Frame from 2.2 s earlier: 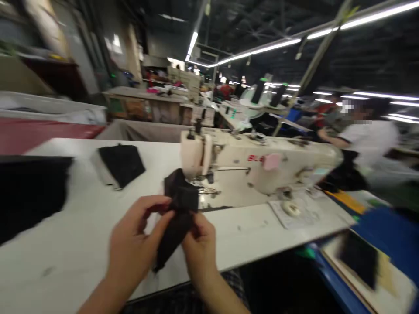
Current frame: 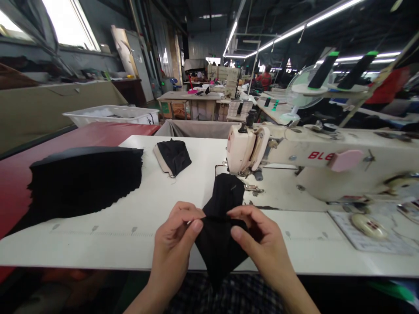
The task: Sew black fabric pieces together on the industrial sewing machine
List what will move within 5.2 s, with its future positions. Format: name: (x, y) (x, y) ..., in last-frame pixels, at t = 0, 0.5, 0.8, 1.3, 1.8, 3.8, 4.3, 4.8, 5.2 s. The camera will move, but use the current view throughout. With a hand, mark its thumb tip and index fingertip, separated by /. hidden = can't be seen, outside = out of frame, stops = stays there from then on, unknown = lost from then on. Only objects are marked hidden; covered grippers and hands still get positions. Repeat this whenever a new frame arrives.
black sewn fabric piece: (221, 230) (223, 232) (223, 231) (220, 232) (221, 231) (205, 201) (207, 187) (200, 182) (222, 229)
left hand: (199, 219)/(204, 222) (199, 217)/(203, 229) (204, 216)/(204, 232) (210, 219)/(208, 233) (204, 222)/(197, 244) unknown
right hand: (231, 225)/(232, 225) (243, 220)/(241, 237) (241, 222)/(236, 230) (246, 221)/(240, 234) (245, 221)/(242, 238) (241, 207)/(229, 198) (239, 205)/(228, 191) (238, 206)/(228, 192) (235, 207)/(232, 186)

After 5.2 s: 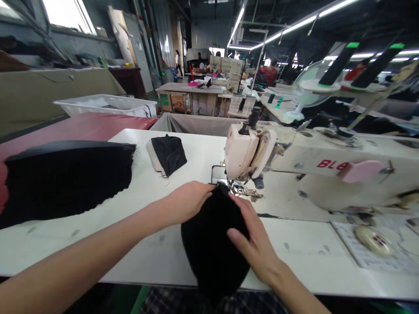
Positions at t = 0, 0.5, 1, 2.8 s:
black sewn fabric piece: (215, 242) (201, 283) (201, 284) hidden
black fabric panel with beige edge: (168, 155) (168, 155) (168, 155) (171, 164)
left hand: (213, 192)/(218, 194) (203, 233)/(211, 234) (206, 239)/(207, 240) (173, 171)/(170, 174)
right hand: (231, 219)/(229, 194) (230, 227)/(223, 237) (226, 229)/(224, 239) unknown

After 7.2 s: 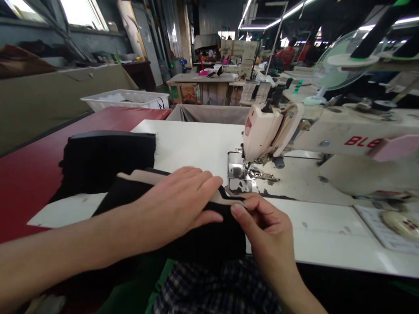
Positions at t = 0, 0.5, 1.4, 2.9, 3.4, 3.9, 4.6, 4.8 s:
black fabric panel with beige edge: (177, 234) (196, 234) (198, 236) (210, 193) (211, 191) (211, 185) (211, 176) (211, 175)
plain black fabric panel: (180, 229) (198, 236) (200, 239) (212, 195) (213, 193) (213, 187) (213, 179) (213, 179)
left hand: (214, 212)/(215, 188) (231, 204)/(224, 205) (234, 207)/(225, 213) (243, 173)/(242, 173) (242, 171)/(244, 170) (243, 172)/(242, 164) (246, 195)/(248, 187) (250, 194)/(251, 190)
right hand: (233, 208)/(238, 219) (236, 209)/(239, 216) (235, 212)/(236, 210) (256, 180)/(247, 180) (255, 176)/(246, 176) (255, 178)/(245, 177) (255, 189)/(247, 188) (255, 189)/(247, 188)

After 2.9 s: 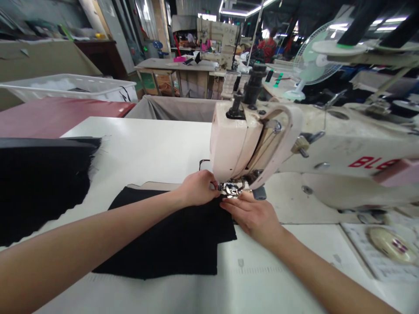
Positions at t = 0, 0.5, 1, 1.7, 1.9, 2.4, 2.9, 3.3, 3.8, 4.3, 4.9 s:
black fabric panel with beige edge: (169, 232) (170, 227) (170, 220) (164, 213) stops
plain black fabric panel: (172, 235) (173, 231) (173, 223) (166, 218) stops
left hand: (218, 193)/(217, 192) (217, 189)/(219, 186) (216, 193)/(216, 182) (218, 233)/(221, 220) (222, 233)/(224, 226) (218, 233)/(221, 225) (219, 235)/(221, 222) (220, 234)/(222, 220) (220, 235)/(224, 219) (221, 235)/(224, 218) (223, 233)/(227, 229)
right hand: (231, 208)/(221, 205) (231, 202)/(219, 200) (230, 203)/(219, 200) (226, 236)/(218, 226) (226, 236)/(218, 227) (223, 238)/(216, 225) (223, 222)/(218, 228) (223, 219)/(226, 231) (226, 219)/(224, 225) (222, 225)/(216, 222) (223, 231)/(216, 231)

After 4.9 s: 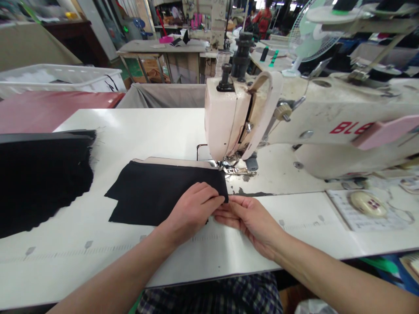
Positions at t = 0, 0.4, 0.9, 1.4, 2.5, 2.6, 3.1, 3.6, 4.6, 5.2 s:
black fabric panel with beige edge: (167, 188) (169, 189) (168, 190) (167, 190) (163, 175) (168, 221) (176, 234) (174, 232) (186, 224) (184, 204)
plain black fabric panel: (169, 193) (171, 193) (170, 194) (168, 194) (165, 179) (171, 225) (179, 238) (178, 235) (190, 226) (190, 205)
left hand: (221, 203)/(225, 200) (225, 206)/(226, 202) (220, 205)/(225, 203) (211, 185)/(219, 176) (205, 169)/(212, 158) (209, 187)/(210, 165) (211, 194)/(220, 187) (224, 179)/(224, 181) (211, 170)/(208, 172) (223, 264)/(214, 214)
right hand: (220, 199)/(215, 202) (223, 204)/(217, 203) (236, 204)/(227, 198) (226, 204)/(216, 203) (236, 188)/(225, 177) (244, 186)/(235, 175) (226, 191)/(221, 190) (218, 190)/(223, 193) (219, 199)/(217, 192) (219, 221)/(220, 194)

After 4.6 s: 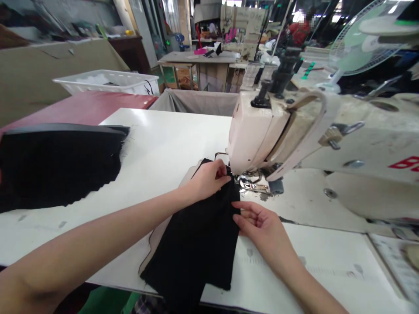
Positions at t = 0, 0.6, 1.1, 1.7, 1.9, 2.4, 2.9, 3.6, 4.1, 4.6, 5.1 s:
black fabric panel with beige edge: (193, 234) (195, 213) (199, 217) (200, 218) (201, 219) (198, 218) (203, 198) (206, 168) (206, 159) (194, 178) (191, 199)
plain black fabric panel: (197, 236) (200, 214) (204, 219) (205, 220) (206, 221) (202, 221) (207, 199) (210, 168) (210, 158) (197, 175) (193, 193)
left hand: (227, 181)/(224, 183) (226, 291)/(224, 231) (215, 274)/(229, 272) (220, 288)/(229, 285) (221, 285)/(230, 282) (224, 235)/(234, 221) (211, 233)/(227, 234) (216, 199)/(230, 198) (220, 185)/(232, 183) (220, 200)/(223, 181) (207, 219)/(238, 207)
right hand: (231, 215)/(230, 206) (229, 240)/(233, 209) (219, 270)/(218, 280) (224, 288)/(214, 288) (229, 302)/(217, 294) (228, 279)/(216, 271) (240, 245)/(227, 234) (242, 215)/(232, 195) (243, 214)/(233, 197) (263, 216)/(254, 193) (238, 216)/(229, 203)

